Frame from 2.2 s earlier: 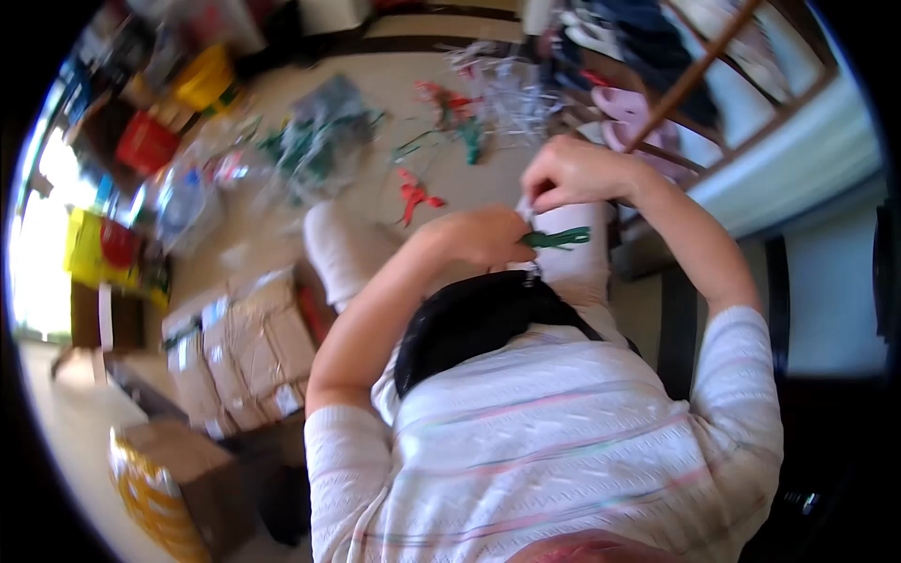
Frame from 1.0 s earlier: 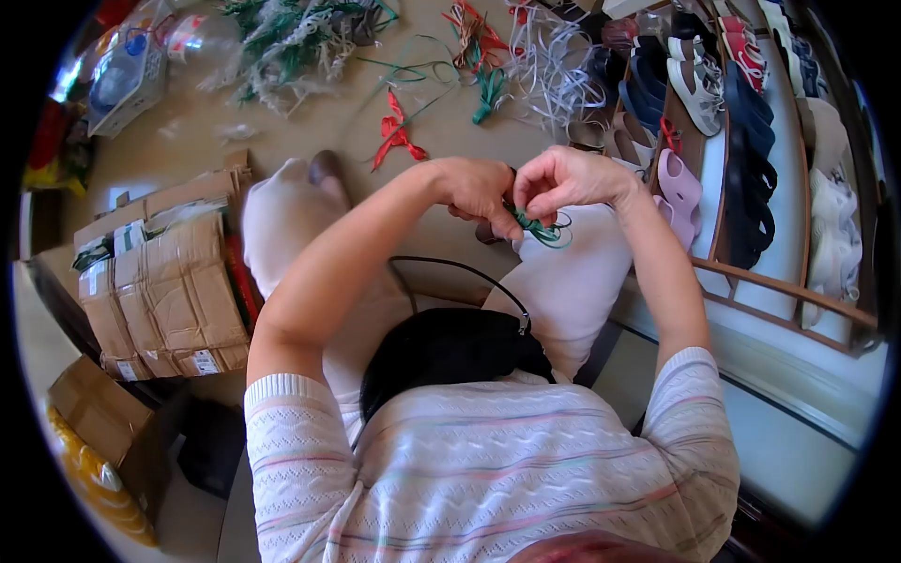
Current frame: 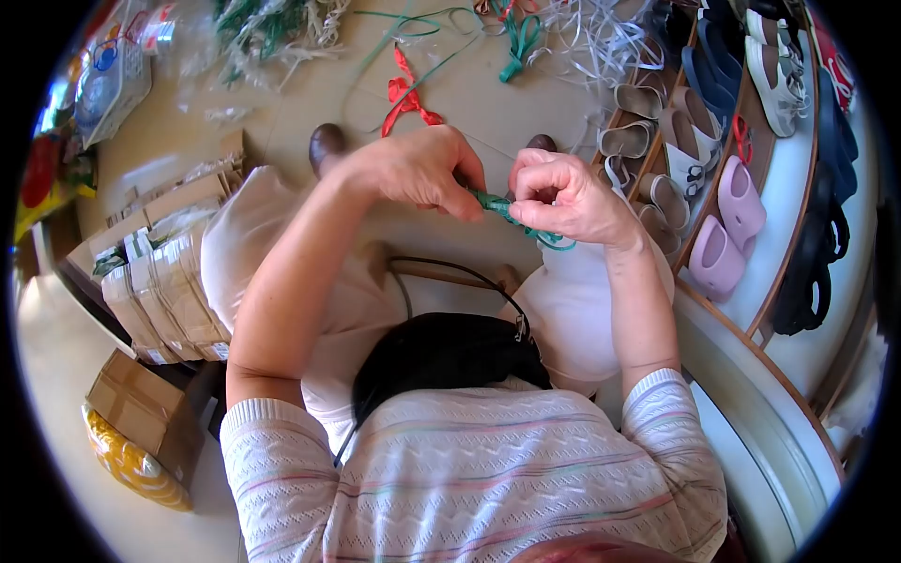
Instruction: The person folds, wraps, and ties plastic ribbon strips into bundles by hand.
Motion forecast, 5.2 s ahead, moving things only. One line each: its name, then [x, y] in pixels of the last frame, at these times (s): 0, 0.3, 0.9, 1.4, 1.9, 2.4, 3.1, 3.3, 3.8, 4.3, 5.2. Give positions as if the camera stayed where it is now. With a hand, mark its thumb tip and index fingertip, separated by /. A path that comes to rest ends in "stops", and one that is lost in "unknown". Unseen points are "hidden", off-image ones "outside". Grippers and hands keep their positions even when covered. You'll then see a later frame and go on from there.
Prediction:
small green ribbon bundle: [512, 214] [516, 216] [515, 213] [504, 215] [517, 231] [385, 85] hidden hidden hidden hidden hidden
long green plastic ribbon strip: [420, 31] [420, 31] [420, 31] [420, 31] [420, 31] [420, 31] [420, 31] [445, 28] [454, 21] [421, 27] [579, 192]
left hand: [473, 218]/[470, 206] [477, 214]/[481, 206] [495, 201]/[490, 202] [494, 196]/[487, 199] [496, 211]/[493, 210] [378, 72]/[385, 85] [405, 121]/[393, 100] [403, 137]/[396, 124] [400, 149]/[390, 145] [418, 131]/[413, 133] [490, 239]/[491, 236]
right hand: [515, 213]/[535, 216] [527, 215]/[548, 214] [519, 211]/[539, 211] [500, 209]/[512, 203] [500, 213]/[506, 205] [558, 126]/[557, 126] [537, 172]/[543, 167] [535, 174]/[542, 169] [522, 181]/[528, 179] [531, 186]/[536, 184] [692, 102]/[676, 85]

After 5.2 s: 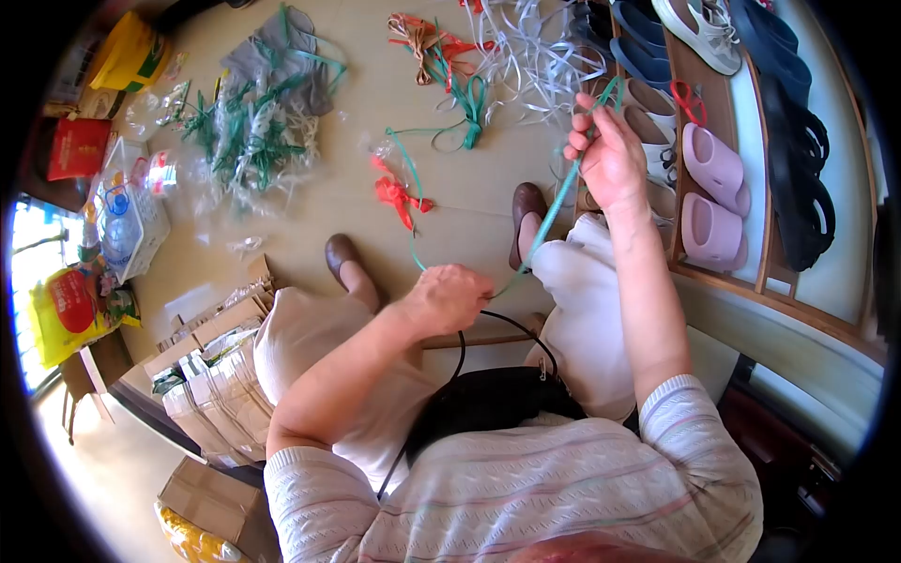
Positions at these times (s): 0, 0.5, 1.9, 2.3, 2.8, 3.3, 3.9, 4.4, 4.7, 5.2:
long green plastic ribbon strip: [542, 232] [523, 214] [512, 178] [510, 149] [498, 151] [498, 151] [498, 151] [500, 151] [488, 155] [424, 135]
left hand: [478, 299]/[480, 296] [434, 288]/[439, 288] [501, 230]/[506, 221] [469, 197]/[480, 199] [462, 194]/[473, 189] [470, 201]/[472, 193] [455, 191]/[462, 185] [456, 188]/[461, 193] [441, 186]/[445, 191] [381, 166]/[390, 167]
right hand: [599, 106]/[581, 98] [581, 129]/[562, 94] [531, 139]/[500, 133] [533, 126]/[510, 120] [523, 129]/[503, 128] [504, 146]/[484, 139] [495, 157]/[481, 156] [490, 162]/[472, 159] [558, 117]/[551, 117] [594, 116]/[581, 121]

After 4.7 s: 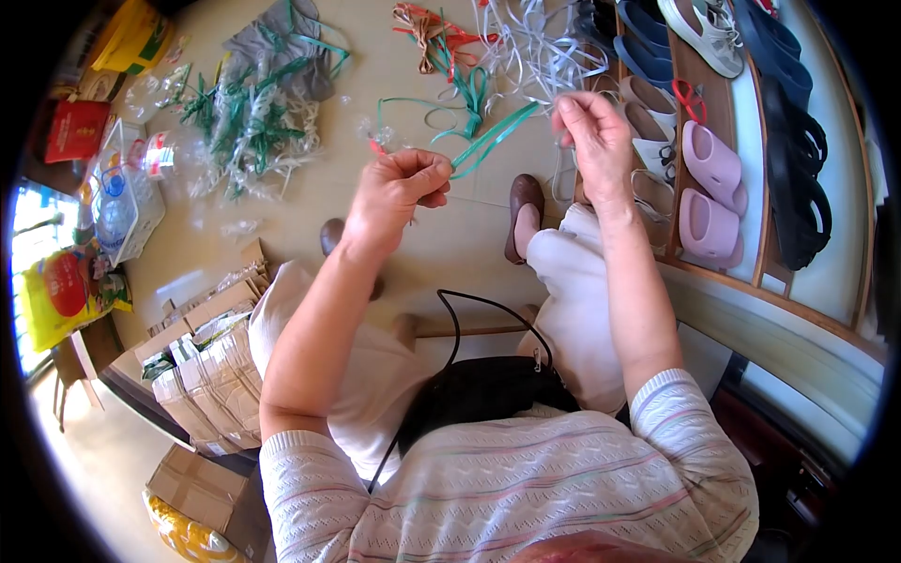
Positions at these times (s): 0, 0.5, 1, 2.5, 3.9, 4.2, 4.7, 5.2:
long green plastic ribbon strip: [490, 141] [432, 117] [332, 215] [514, 130] [436, 141] [429, 156] [492, 142] [507, 156]
left hand: [444, 165]/[448, 171] [386, 142]/[394, 143] [259, 116]/[269, 116] [484, 190]/[491, 196] [417, 122]/[419, 122] [415, 113]/[413, 116] [484, 165]/[467, 145] [493, 230]/[495, 218]
right hand: [562, 102]/[556, 103] [598, 103]/[585, 108] [613, 110]/[606, 118] [594, 72]/[573, 74] [431, 150]/[421, 167] [414, 156]/[399, 167] [509, 83]/[498, 98] [476, 107]/[489, 111]

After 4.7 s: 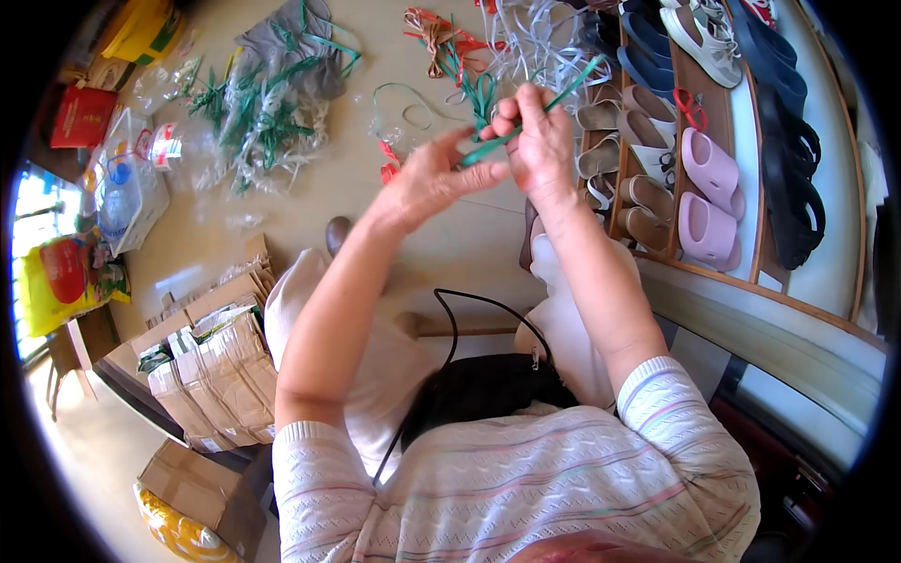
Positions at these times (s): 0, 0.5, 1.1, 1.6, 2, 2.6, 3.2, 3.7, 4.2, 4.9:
long green plastic ribbon strip: [507, 138] [519, 153] [476, 186] [453, 182] [547, 118] [493, 123] [408, 187] [454, 140] [466, 134] [445, 133]
left hand: [501, 158]/[482, 141] [504, 224]/[506, 213] [450, 190]/[446, 170] [450, 133]/[449, 115] [511, 194]/[497, 162] [456, 97]/[456, 118] [346, 73]/[367, 85] [412, 64]/[423, 61] [459, 164]/[453, 151] [462, 129]/[437, 82]
right hand: [525, 84]/[514, 98] [492, 106]/[503, 111] [461, 196]/[464, 218] [421, 208]/[430, 204] [565, 72]/[533, 74] [522, 93]/[480, 96] [429, 175]/[410, 143] [438, 166]/[430, 192] [468, 156]/[484, 166] [458, 158]/[469, 194]

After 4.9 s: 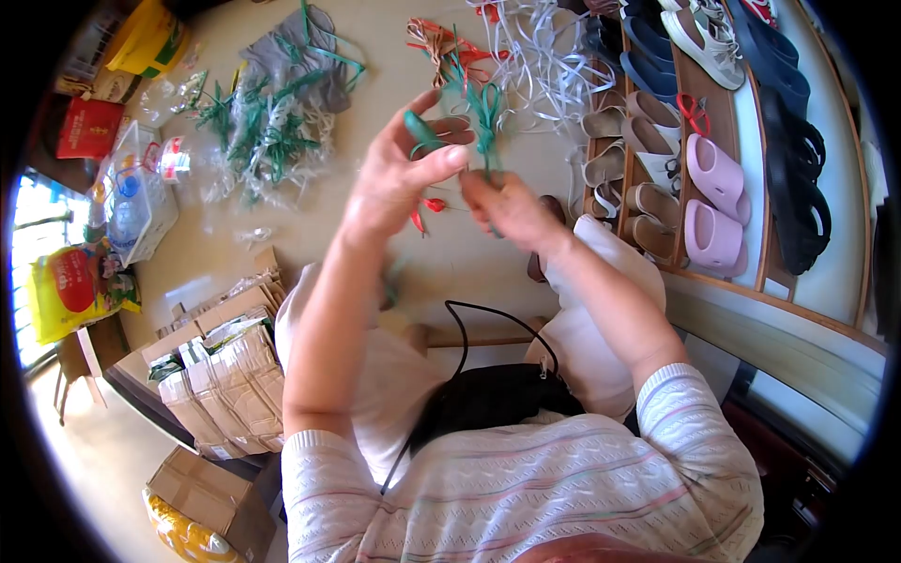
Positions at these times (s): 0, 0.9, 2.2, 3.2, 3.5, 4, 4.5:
long green plastic ribbon strip: [448, 152] [488, 126] [463, 213] [498, 138] [491, 207] [492, 189] [483, 258]
left hand: [463, 150]/[438, 100] [455, 114]/[444, 103] [402, 168]/[401, 167] [477, 229]/[471, 227] [460, 209]/[463, 202] [458, 175]/[461, 177] [483, 208]/[473, 224]
right hand: [461, 176]/[473, 211] [504, 118]/[492, 155] [471, 206]/[467, 233] [509, 152]/[505, 168] [510, 200]/[512, 220] [515, 183]/[514, 204] [503, 237]/[506, 243]

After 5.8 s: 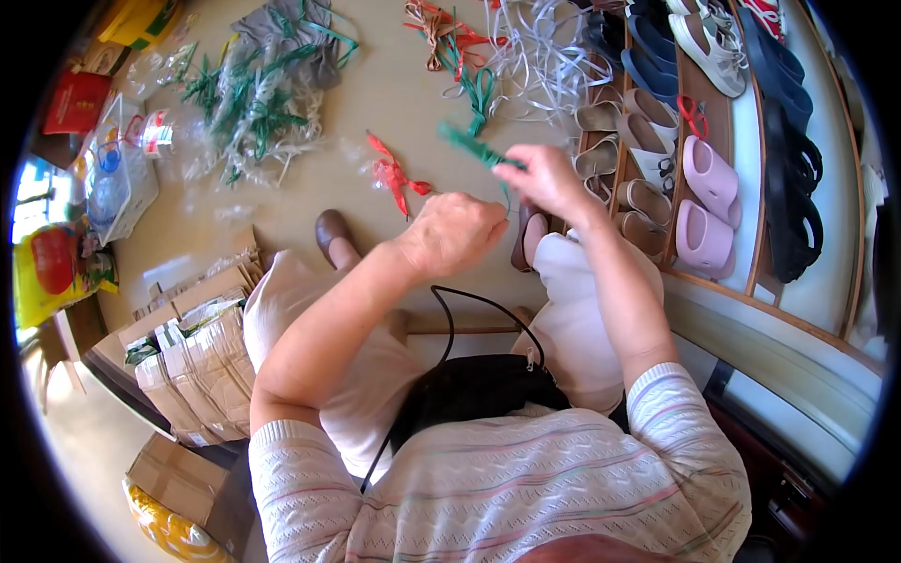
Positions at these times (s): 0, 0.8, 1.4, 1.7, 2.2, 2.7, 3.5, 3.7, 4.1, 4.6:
long green plastic ribbon strip: [486, 153] [488, 162] [486, 117] [494, 116] [483, 117] [472, 120] [464, 125] [460, 124] [457, 123] [450, 123]
left hand: [496, 227]/[485, 225] [510, 222]/[501, 221] [483, 169]/[489, 188] [469, 169]/[471, 163] [460, 137]/[471, 142] [464, 140]/[458, 160] [464, 148]/[467, 170] [460, 144]/[467, 164] [455, 143]/[464, 160] [454, 139]/[463, 155]
right hand: [496, 170]/[507, 177] [511, 168]/[516, 167] [511, 128]/[497, 125] [512, 123]/[502, 132] [503, 122]/[491, 135] [487, 127]/[479, 134] [475, 137]/[482, 138] [470, 139]/[477, 139] [468, 139]/[477, 141] [461, 141]/[470, 140]

